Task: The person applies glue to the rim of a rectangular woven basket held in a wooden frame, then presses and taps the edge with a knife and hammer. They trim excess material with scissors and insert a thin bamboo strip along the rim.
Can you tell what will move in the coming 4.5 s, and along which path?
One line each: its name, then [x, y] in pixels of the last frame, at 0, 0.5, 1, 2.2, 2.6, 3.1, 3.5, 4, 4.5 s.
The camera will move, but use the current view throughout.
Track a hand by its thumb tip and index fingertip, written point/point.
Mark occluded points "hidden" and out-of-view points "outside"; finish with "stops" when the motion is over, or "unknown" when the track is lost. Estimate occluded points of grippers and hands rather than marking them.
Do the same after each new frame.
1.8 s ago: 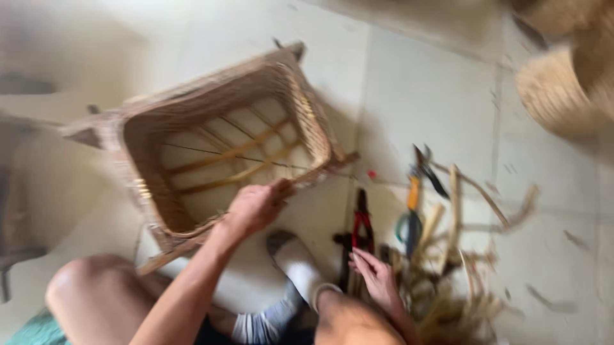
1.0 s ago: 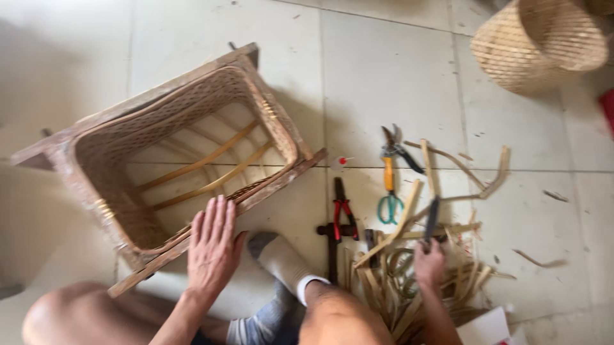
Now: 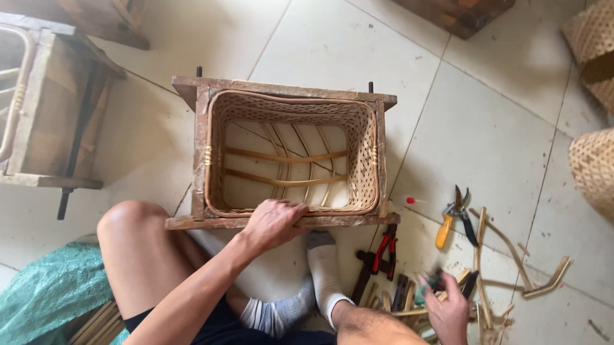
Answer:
rectangular woven basket in wooden frame: [291, 153] [292, 161] stops
green-handled scissors: [434, 280] [365, 239] [362, 238] [363, 239] [347, 231] [348, 234] [340, 234] [340, 235] [334, 233]
left hand: [304, 233]/[300, 215] [294, 244]/[301, 204] [293, 241]/[299, 209] [292, 234]/[294, 216] [292, 218]/[293, 214] stops
right hand: [422, 283]/[432, 278] [358, 250]/[375, 236] [355, 246]/[373, 234] [353, 249]/[374, 234] [340, 249]/[360, 229] [341, 249]/[361, 235] [336, 252]/[355, 231] [335, 250]/[355, 235] [330, 249]/[349, 233]

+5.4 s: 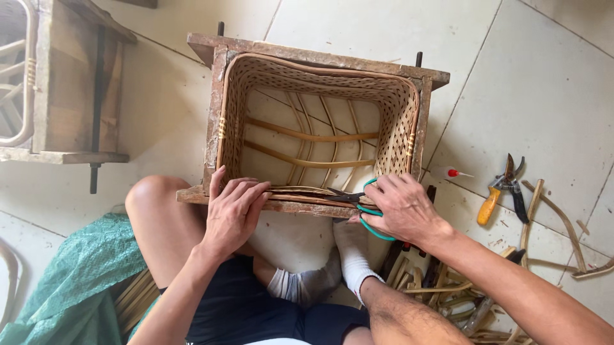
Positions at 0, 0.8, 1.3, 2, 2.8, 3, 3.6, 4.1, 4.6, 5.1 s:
rectangular woven basket in wooden frame: [317, 131] [322, 133] [325, 135] [325, 136] [327, 135] [328, 136] [332, 138] stops
green-handled scissors: [359, 201] [356, 203] [353, 205] [350, 205] [344, 206] [344, 204] [339, 205] [343, 204] [328, 200] [330, 205]
left hand: [263, 194]/[266, 182] [267, 194]/[269, 188] [279, 198]/[281, 192] [278, 199]/[282, 195] [279, 199]/[284, 195] [278, 199]/[284, 196] [272, 217]/[269, 190] [268, 215]/[267, 191] [252, 217]/[243, 193] [249, 216]/[241, 194]
right hand: [354, 221]/[374, 196] [353, 225]/[371, 201] [354, 221]/[369, 202] [346, 226]/[366, 203] [340, 228]/[360, 201] [340, 227]/[360, 201] [334, 229]/[356, 204] [336, 226]/[358, 200] [322, 225]/[341, 193] [328, 223]/[350, 204]

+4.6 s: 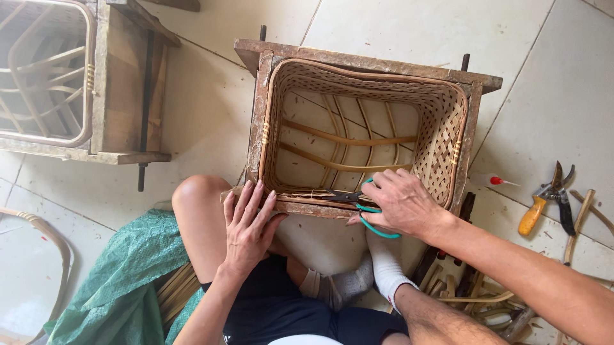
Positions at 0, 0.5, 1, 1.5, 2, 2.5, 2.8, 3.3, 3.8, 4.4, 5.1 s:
green-handled scissors: [358, 200] [359, 205] [375, 192] [355, 204] [351, 206] [341, 205] [344, 209] [334, 200] [339, 204] [328, 202] [327, 201]
right hand: [352, 226]/[372, 193] [356, 224]/[379, 205] [365, 199]/[379, 189] [352, 227]/[368, 193] [347, 229]/[368, 203] [337, 229]/[359, 202] [343, 227]/[365, 209] [328, 227]/[351, 197] [335, 222]/[357, 202] [323, 225]/[348, 202] [322, 227]/[345, 198]

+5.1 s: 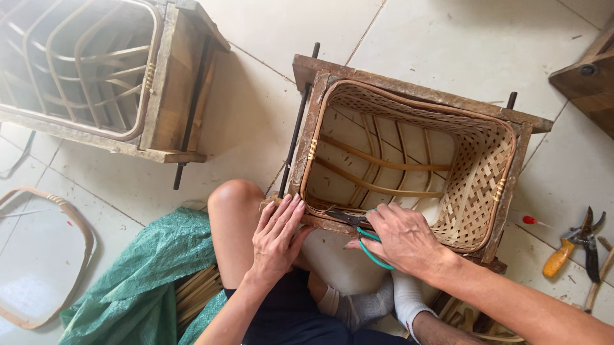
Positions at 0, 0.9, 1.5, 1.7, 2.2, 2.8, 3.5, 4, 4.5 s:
rectangular woven basket in wooden frame: [408, 165] [412, 164] [403, 159] [398, 160] [401, 155] [423, 117] [417, 123] [427, 117] [427, 117]
left hand: [310, 225]/[302, 200] [312, 225]/[301, 200] [403, 248]/[405, 218] [399, 244]/[400, 218] [405, 237]/[406, 210] [441, 124]/[434, 86] [326, 210]/[314, 189] [132, 307]/[128, 302] [194, 274]/[184, 266]
right hand: [352, 249]/[376, 223] [359, 233]/[384, 219] [502, 321]/[496, 335] [470, 324]/[462, 330] [456, 256]/[431, 248] [510, 180]/[489, 173] [509, 162]/[486, 157] [494, 203]/[499, 186] [490, 199]/[487, 182]

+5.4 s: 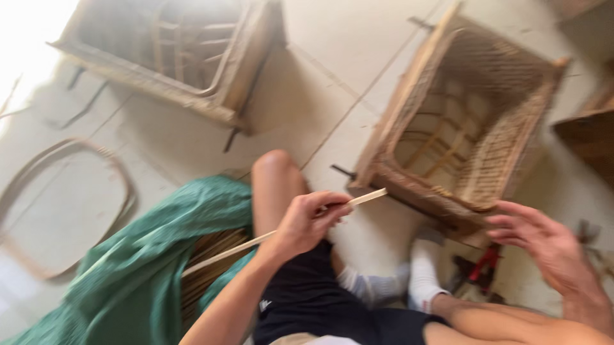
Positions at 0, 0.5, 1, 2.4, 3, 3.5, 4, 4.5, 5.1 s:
rectangular woven basket in wooden frame: [465, 125] [465, 125] [465, 125] [465, 125] [465, 125] [455, 138] [450, 141] [440, 148] [436, 151]
long thin bamboo strip: [235, 250] [458, 203] [478, 285] [545, 327] [449, 193] [430, 201] [424, 203] [427, 212] [412, 210]
left hand: [346, 210]/[351, 206] [364, 263]/[367, 242] [264, 245]/[269, 239] [305, 224]/[287, 199] [423, 122]/[442, 85] [406, 131]/[418, 99] [390, 141]/[406, 107] [390, 160]/[401, 127] [476, 233]/[471, 226]
right hand: [516, 220]/[499, 205] outside outside [588, 255]/[593, 228] [542, 125]/[564, 106] [487, 134]/[500, 118] [486, 155]/[510, 133] [480, 157]/[501, 134] [483, 156]/[504, 132]

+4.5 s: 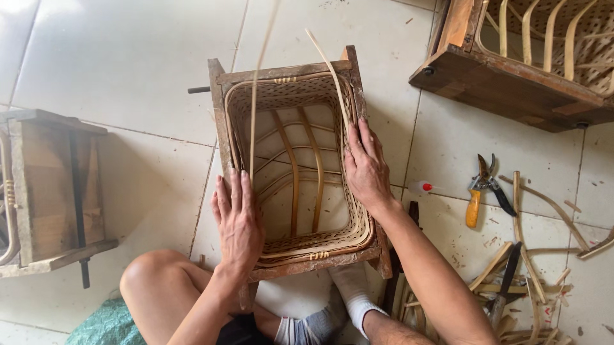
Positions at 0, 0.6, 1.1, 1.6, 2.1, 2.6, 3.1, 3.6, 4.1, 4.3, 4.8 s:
rectangular woven basket in wooden frame: [297, 168] [297, 171] [302, 167] [310, 163] [299, 172] [297, 169] [303, 167] [300, 168] [297, 172] [298, 168] [298, 176]
long thin bamboo strip: [309, 248] [294, 254] [315, 247] [321, 245] [312, 253] [311, 249] [318, 248] [340, 247] [318, 252] [319, 251] [320, 257]
left hand: [253, 207]/[242, 173] [366, 241]/[363, 230] [326, 188]/[330, 200] [305, 73]/[301, 75] [297, 93]/[298, 89] [304, 95]/[306, 94] [298, 103]/[311, 81] [338, 249]/[338, 247] [293, 242]/[277, 254] [294, 241]/[269, 264] [297, 242]/[266, 266]
right hand: [345, 151]/[352, 121] [346, 152]/[352, 120] [349, 153]/[354, 123] [352, 159]/[360, 125] [357, 163]/[380, 132] [343, 113]/[361, 99] [349, 104]/[359, 100] [356, 172]/[358, 149] [370, 254]/[365, 247] [370, 251]/[365, 244] [369, 257]/[367, 247]

